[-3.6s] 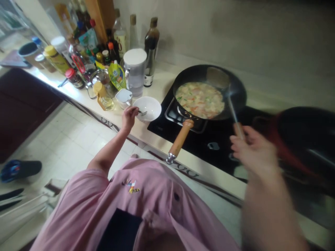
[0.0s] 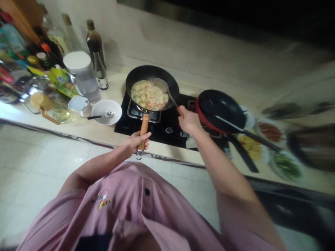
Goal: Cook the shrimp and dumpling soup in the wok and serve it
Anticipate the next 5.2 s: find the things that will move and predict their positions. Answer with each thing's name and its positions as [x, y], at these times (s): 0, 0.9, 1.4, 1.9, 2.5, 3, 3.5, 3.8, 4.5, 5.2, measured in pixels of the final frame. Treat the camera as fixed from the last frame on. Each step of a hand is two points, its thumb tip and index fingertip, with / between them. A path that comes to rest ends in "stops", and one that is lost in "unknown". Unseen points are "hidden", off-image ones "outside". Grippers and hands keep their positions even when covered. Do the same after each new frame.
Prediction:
metal spatula with wooden grip: [171, 98] [189, 98] [180, 104] [173, 106] [177, 99] [169, 113] [165, 83] [158, 90] [168, 96] [160, 94]
right hand: [180, 116]/[180, 107] [238, 112]/[218, 105] [226, 111]/[201, 108] [195, 121]/[186, 113] [201, 118]/[191, 110] [198, 128]/[185, 118] [185, 102]/[177, 92] [168, 104]/[165, 97] [179, 114]/[175, 102] [171, 113]/[166, 103]

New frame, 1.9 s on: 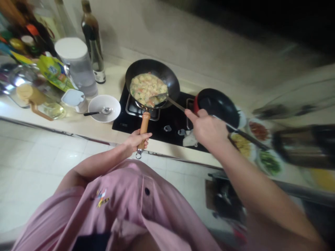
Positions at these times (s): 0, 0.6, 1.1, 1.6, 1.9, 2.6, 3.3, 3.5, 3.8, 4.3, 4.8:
metal spatula with wooden grip: [175, 104] [179, 98] [172, 112] [169, 79] [160, 87] [170, 93] [161, 90] [161, 91] [160, 90] [160, 93] [164, 88]
right hand: [196, 120]/[187, 112] [202, 118]/[192, 108] [200, 128]/[186, 117] [187, 100]/[179, 90] [169, 101]/[166, 94] [180, 112]/[175, 100] [172, 111]/[167, 100] [169, 109]/[165, 99] [169, 111]/[164, 100] [175, 112]/[168, 102] [174, 110]/[169, 99]

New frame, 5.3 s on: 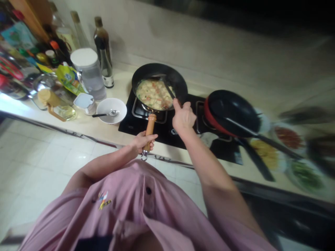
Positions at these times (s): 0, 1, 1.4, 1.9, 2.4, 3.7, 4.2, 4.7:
metal spatula with wooden grip: [170, 91] [164, 106] [164, 106] [164, 106] [164, 106] [201, 87] [198, 82] [186, 96]
white bowl: [111, 111] [111, 111] [111, 111] [111, 111] [111, 111] [110, 111] [110, 103] [109, 97]
metal spoon with black handle: [106, 114] [106, 114] [106, 114] [106, 114] [106, 114] [106, 114] [103, 105] [103, 104]
stove burner knob: [174, 131] [174, 131] [181, 137] [186, 137] hidden [175, 131] stops
left hand: [159, 135]/[153, 136] [147, 129]/[151, 138] [136, 142]/[142, 151] [140, 147]/[143, 154] [139, 143]/[146, 154] [114, 120]/[113, 116] [108, 118]/[106, 105] [106, 114]/[108, 100]

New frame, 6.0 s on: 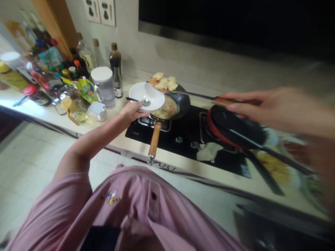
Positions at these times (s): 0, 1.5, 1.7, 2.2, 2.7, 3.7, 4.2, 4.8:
metal spatula with wooden grip: hidden [186, 105] [175, 107] [187, 98] [174, 105] [140, 122] [128, 132] [121, 116]
white bowl: [147, 97] [129, 100] [129, 100] [138, 99] [142, 95] [124, 122] [122, 122] [120, 121]
metal spoon with black handle: [138, 101] [119, 105] [119, 106] [128, 103] [133, 98] [114, 127] stops
left hand: [144, 106]/[143, 101] [126, 111]/[127, 102] [128, 111]/[129, 103] [137, 108]/[138, 102] [142, 102]/[143, 99] [120, 131]/[121, 125] [118, 130]/[118, 126] [135, 144]/[133, 148]

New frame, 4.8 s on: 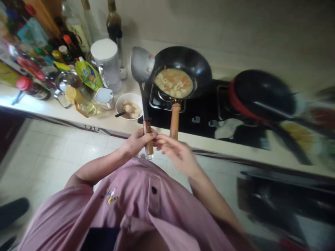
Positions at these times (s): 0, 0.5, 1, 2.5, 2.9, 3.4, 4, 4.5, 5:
black wok with wooden handle: [181, 74] [181, 73] [186, 75] [171, 79] [169, 78] [169, 77] [169, 75] [166, 73] [168, 69]
metal spatula with wooden grip: [143, 103] [128, 109] [124, 120] [104, 121] [103, 120] [106, 119] [107, 117] [112, 122] [112, 118]
left hand: [159, 133]/[156, 137] [134, 149]/[124, 155] [131, 157]/[120, 165] [109, 153]/[101, 157] [108, 151]/[100, 155] [111, 149]/[103, 151] [111, 148]/[102, 149] [114, 148]/[105, 148] [111, 147]/[103, 148]
right hand: [163, 141]/[162, 133] [167, 116]/[171, 116] [176, 130]/[178, 124] [155, 151]/[161, 144] [155, 149]/[162, 142] [156, 149]/[162, 143] [158, 149]/[164, 143] [158, 150]/[164, 146] [161, 149]/[167, 146]

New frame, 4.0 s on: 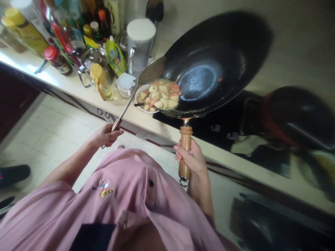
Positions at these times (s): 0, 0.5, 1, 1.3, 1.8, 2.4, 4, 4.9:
black wok with wooden handle: [209, 68] [206, 65] [211, 60] [201, 57] [196, 56] [214, 51] [228, 72] [217, 72]
metal spatula with wooden grip: [131, 99] [134, 107] [135, 102] [140, 104] [139, 105] [131, 105] [207, 84] [205, 94]
left hand: [126, 133]/[116, 132] [128, 134]/[118, 132] [125, 132]/[117, 131] [126, 127]/[119, 127] [122, 120]/[118, 118] [113, 119]/[109, 117] [191, 105]/[186, 102] [128, 119]/[128, 118]
right hand: [173, 146]/[180, 141] [172, 146]/[180, 145] [176, 146]/[183, 145] [177, 146]/[181, 140] [178, 145]/[183, 140] [187, 142]/[194, 141] [202, 118]/[196, 118] unknown

